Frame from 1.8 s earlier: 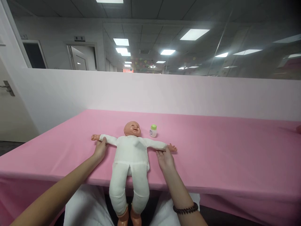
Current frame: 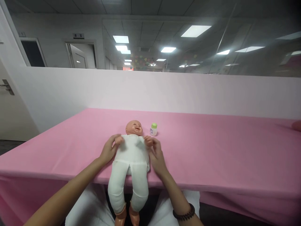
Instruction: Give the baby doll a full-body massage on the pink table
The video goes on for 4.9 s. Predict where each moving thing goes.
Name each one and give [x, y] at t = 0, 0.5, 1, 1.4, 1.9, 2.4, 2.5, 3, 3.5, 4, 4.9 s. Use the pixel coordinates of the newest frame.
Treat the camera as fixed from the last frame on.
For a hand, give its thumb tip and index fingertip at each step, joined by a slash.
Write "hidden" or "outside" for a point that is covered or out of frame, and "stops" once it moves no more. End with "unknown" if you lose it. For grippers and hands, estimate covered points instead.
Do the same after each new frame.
left hand: [117, 141]/[118, 135] [107, 139]/[109, 136] [110, 137]/[108, 134] [119, 146]/[124, 141] [109, 136]/[106, 136] [109, 137]/[106, 135] [112, 137]/[107, 133] [119, 145]/[125, 139] [109, 137]/[108, 136] [109, 136]/[107, 135] [119, 145]/[123, 139]
right hand: [150, 146]/[152, 138] [166, 145]/[165, 143] [164, 142]/[169, 138] [146, 152]/[140, 144] [159, 143]/[165, 139] [164, 144]/[166, 142] [161, 143]/[167, 140] [146, 151]/[140, 145] [158, 144]/[164, 139] [164, 144]/[167, 143] [147, 151]/[144, 144]

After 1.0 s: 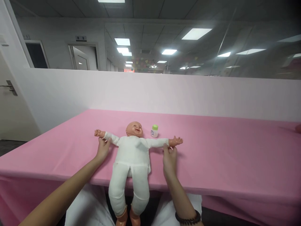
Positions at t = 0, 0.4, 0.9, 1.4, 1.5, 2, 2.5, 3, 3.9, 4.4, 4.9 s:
left hand: [111, 138]/[109, 135] [119, 148]/[125, 142] [110, 138]/[107, 137] [110, 138]/[107, 136] [113, 139]/[108, 134] [120, 146]/[125, 141] [110, 138]/[108, 137] [110, 138]/[108, 136] [120, 147]/[123, 140] [112, 139]/[108, 139] [113, 139]/[110, 136]
right hand: [164, 144]/[170, 140] [147, 154]/[141, 145] [160, 145]/[166, 140] [165, 145]/[167, 144] [162, 144]/[168, 142] [147, 153]/[141, 146] [159, 146]/[165, 141] [165, 146]/[168, 145] [148, 153]/[144, 146] [163, 146]/[166, 145] [166, 147]/[168, 146]

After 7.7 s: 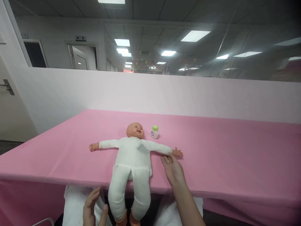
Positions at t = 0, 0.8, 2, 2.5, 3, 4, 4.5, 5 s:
right hand: [168, 151]/[169, 149] [169, 151]/[170, 150] [146, 136]/[149, 138] [154, 132]/[150, 128] [161, 145]/[152, 134] [160, 153]/[155, 146] [150, 134]/[149, 135] [149, 135]/[149, 136]

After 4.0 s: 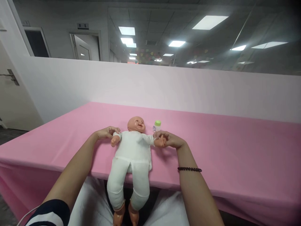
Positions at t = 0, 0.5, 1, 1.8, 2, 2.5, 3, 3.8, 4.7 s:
left hand: [114, 141]/[118, 135] [121, 126]/[119, 123] [122, 127]/[120, 121] [113, 145]/[118, 140] [114, 146]/[117, 143] [115, 143]/[118, 138] [122, 127]/[122, 129] [120, 132]/[124, 125] [113, 145]/[109, 140]
right hand: [162, 148]/[157, 141] [152, 129]/[151, 130] [151, 129]/[150, 131] [159, 155]/[152, 148] [159, 158]/[153, 154] [158, 150]/[153, 144] [150, 130]/[150, 130] [154, 134]/[150, 128] [158, 156]/[153, 154]

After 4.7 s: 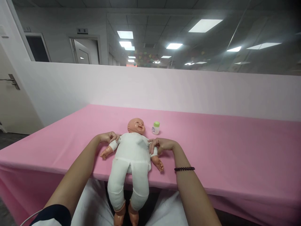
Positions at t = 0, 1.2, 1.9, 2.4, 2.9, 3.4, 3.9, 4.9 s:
left hand: [112, 147]/[109, 141] [125, 131]/[126, 130] [117, 140]/[121, 135] [114, 147]/[115, 144] [121, 132]/[123, 127] [124, 132]/[122, 133] [121, 129]/[122, 127] [114, 148]/[115, 144]

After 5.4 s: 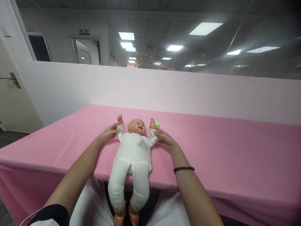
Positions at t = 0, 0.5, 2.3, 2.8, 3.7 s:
baby doll in white outfit: [133, 157] [133, 157] [134, 157] [132, 152] [132, 146]
left hand: [120, 131]/[121, 126] [122, 130]/[121, 124] [110, 123]/[109, 124] [102, 121]/[103, 123] [103, 123]/[101, 123]
right hand: [154, 133]/[151, 127] [151, 132]/[152, 128] [161, 127]/[164, 129] [167, 125]/[166, 126] [167, 126]/[167, 128]

